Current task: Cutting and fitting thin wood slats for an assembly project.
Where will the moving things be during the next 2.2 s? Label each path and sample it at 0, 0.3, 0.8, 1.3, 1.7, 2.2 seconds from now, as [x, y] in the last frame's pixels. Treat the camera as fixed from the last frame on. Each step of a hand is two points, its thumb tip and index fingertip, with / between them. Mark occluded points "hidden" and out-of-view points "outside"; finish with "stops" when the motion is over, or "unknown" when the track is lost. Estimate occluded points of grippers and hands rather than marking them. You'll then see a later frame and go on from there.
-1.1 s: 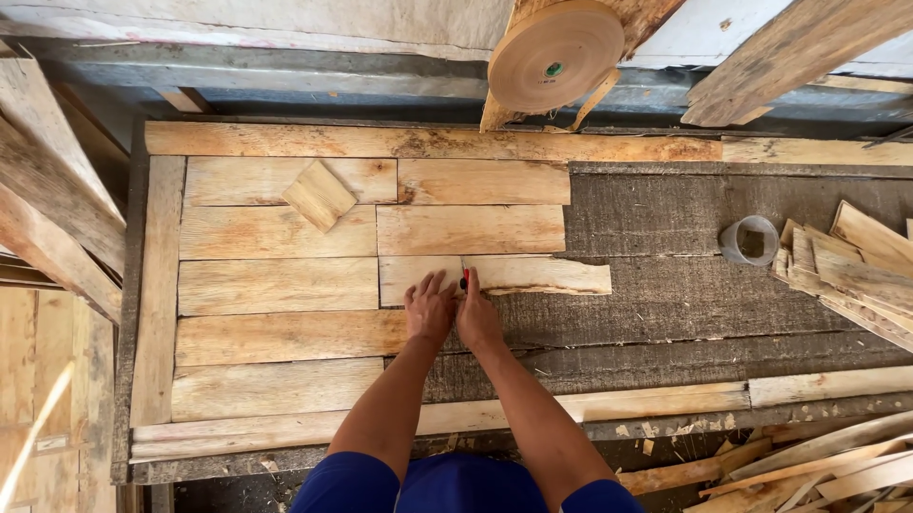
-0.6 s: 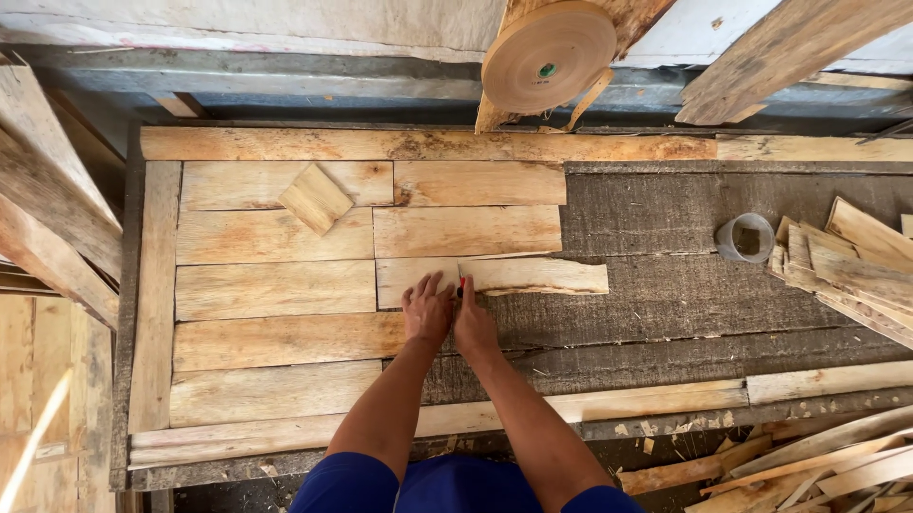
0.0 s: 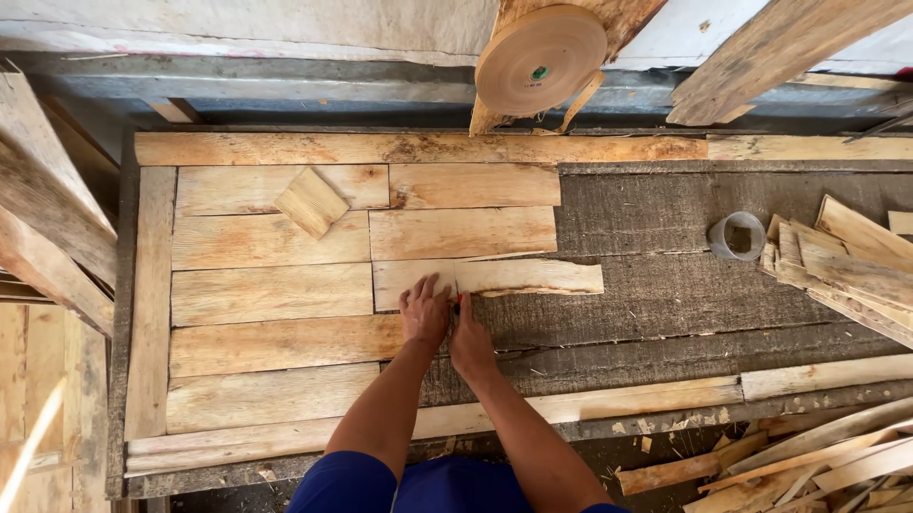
red and black utility knife: [458, 301] [459, 309] [462, 321] [463, 319] [465, 293] [460, 284]
right hand: [458, 325]/[472, 288] [457, 335]/[471, 298] [460, 349]/[477, 311] [463, 339]/[476, 304] [466, 317]/[477, 284] [460, 300]/[472, 272]

